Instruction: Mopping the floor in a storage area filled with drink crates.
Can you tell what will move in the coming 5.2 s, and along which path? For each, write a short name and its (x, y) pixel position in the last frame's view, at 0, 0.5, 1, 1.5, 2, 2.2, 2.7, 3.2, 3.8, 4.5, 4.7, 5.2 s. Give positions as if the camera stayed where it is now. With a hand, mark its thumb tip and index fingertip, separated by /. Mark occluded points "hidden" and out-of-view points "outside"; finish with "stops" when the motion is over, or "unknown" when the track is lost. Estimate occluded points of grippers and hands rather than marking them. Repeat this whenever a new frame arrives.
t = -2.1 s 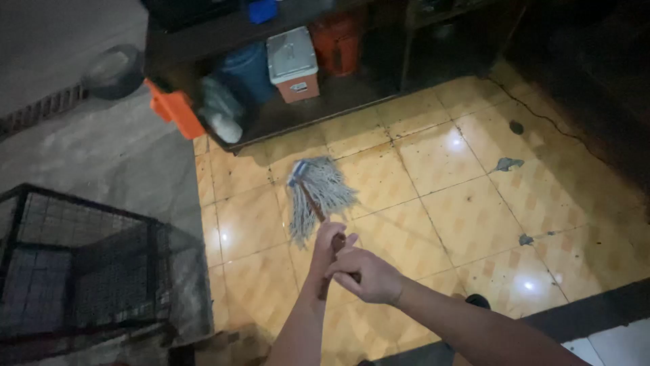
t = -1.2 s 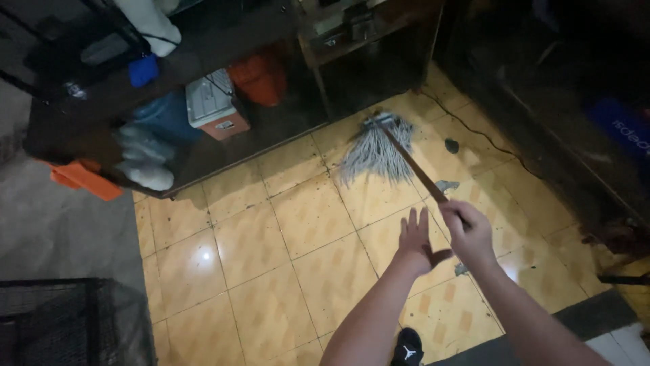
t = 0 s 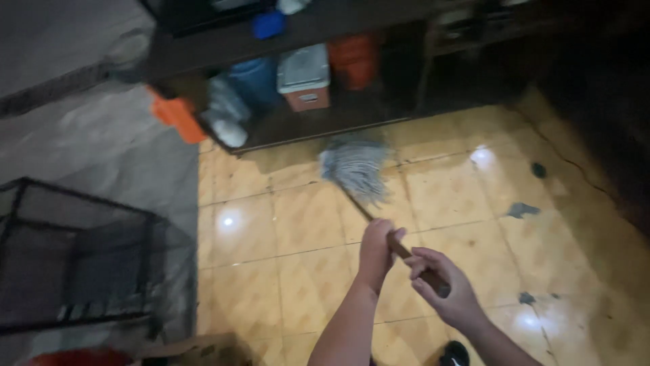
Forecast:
string mop with wooden handle: (353, 193) (243, 230) (382, 194) (558, 150) (504, 164) (427, 187) (305, 243) (278, 267) (515, 237) (619, 280) (543, 296) outside
left hand: (404, 233)/(393, 241) (319, 263)/(310, 268) (467, 239)/(446, 247) (629, 228)/(605, 224) (573, 224)/(546, 227) (509, 238)/(489, 239) (361, 277)/(352, 281) (346, 295)/(331, 302) (594, 307)/(558, 299) (628, 319)/(605, 320) (572, 339)/(547, 337) outside
right hand: (415, 285)/(415, 254) (327, 282)/(321, 279) (495, 260)/(492, 257) outside (611, 261)/(602, 240) (553, 270)/(542, 254) (381, 308)/(372, 302) (360, 319)/(356, 313) outside outside outside outside

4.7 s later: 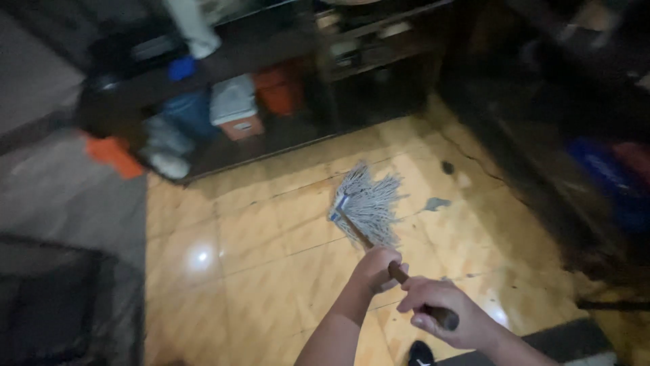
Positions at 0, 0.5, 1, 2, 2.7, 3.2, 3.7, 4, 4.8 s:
string mop with wooden handle: (361, 230) (189, 338) outside (498, 277) (538, 240) (543, 274) (473, 332) outside outside
left hand: (404, 269)/(392, 273) (268, 356)/outside outside outside (566, 275)/(561, 281) outside outside outside outside
right hand: (409, 319)/(406, 316) outside outside outside (574, 343)/(570, 334) outside outside outside outside

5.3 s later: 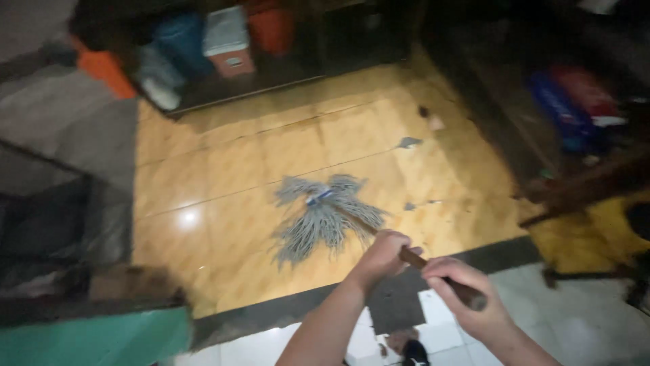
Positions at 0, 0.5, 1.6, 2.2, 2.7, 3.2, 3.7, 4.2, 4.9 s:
string mop with wooden handle: (345, 218) (531, 201) (223, 320) (209, 313) (373, 304) (582, 288) (574, 308) (380, 341) outside
left hand: (426, 250)/(406, 263) (576, 274)/(554, 269) (293, 323)/(283, 336) (274, 310)/(265, 312) (428, 319)/(429, 322) (583, 365)/(567, 307) (570, 359)/(543, 308) (426, 342)/(415, 343) outside
right hand: (432, 285)/(426, 283) (576, 310)/(574, 299) outside (272, 364)/(262, 360) outside outside outside outside outside

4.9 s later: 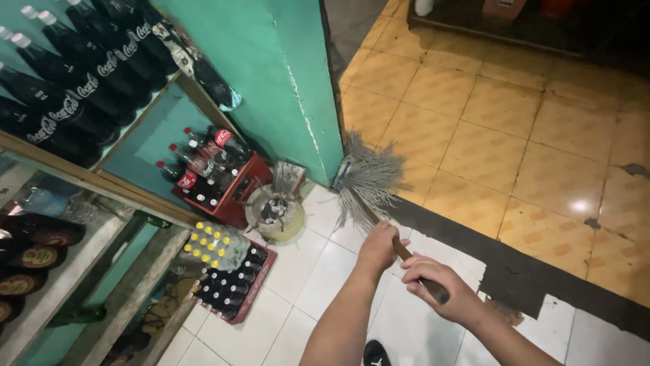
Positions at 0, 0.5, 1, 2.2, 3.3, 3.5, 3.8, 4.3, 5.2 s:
string mop with wooden handle: (366, 202) (357, 229) (341, 231) outside outside outside outside outside outside
left hand: (408, 242)/(393, 244) (424, 279)/(408, 284) (374, 271)/(370, 270) outside unknown
right hand: (407, 288)/(408, 286) (444, 350)/(441, 341) (376, 310)/(385, 317) outside unknown

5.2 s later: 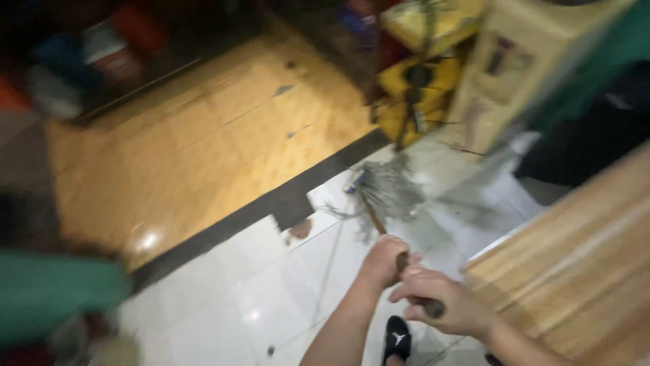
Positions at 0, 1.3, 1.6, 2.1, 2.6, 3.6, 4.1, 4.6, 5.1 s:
string mop with wooden handle: (376, 211) (92, 301) (84, 303) (74, 318) outside (117, 356) (98, 318) (154, 330) (309, 289)
left hand: (417, 257)/(400, 264) (191, 334)/(165, 323) (173, 340)/(155, 338) outside outside (197, 311)/(196, 325) (187, 327)/(166, 304) (255, 334)/(244, 341) (384, 339)/(370, 343)
right hand: (400, 315)/(394, 305) (155, 293)/(151, 293) (166, 283)/(158, 283) (152, 287)/(144, 289) (161, 333)/(151, 331) (195, 337)/(197, 341) (149, 350)/(151, 346) outside outside

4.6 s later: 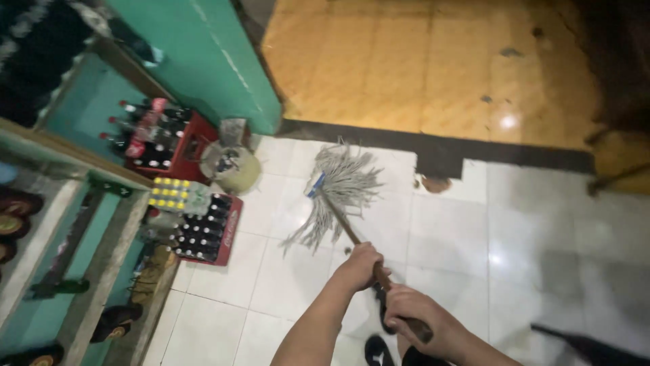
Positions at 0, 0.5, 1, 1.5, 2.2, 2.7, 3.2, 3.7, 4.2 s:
string mop with wooden handle: (339, 213) (490, 283) outside (622, 295) (323, 238) (300, 246) (488, 285) (561, 290) (407, 320)
left hand: (390, 273)/(377, 271) outside outside/(638, 337) (643, 365)/(609, 353) (376, 278)/(369, 264) (357, 286)/(349, 283) (562, 357)/(530, 351) (556, 320)/(561, 324) (434, 333)/(429, 319)
right hand: (387, 324)/(392, 328) outside outside outside (412, 296)/(406, 289) (360, 320)/(354, 312) outside outside outside

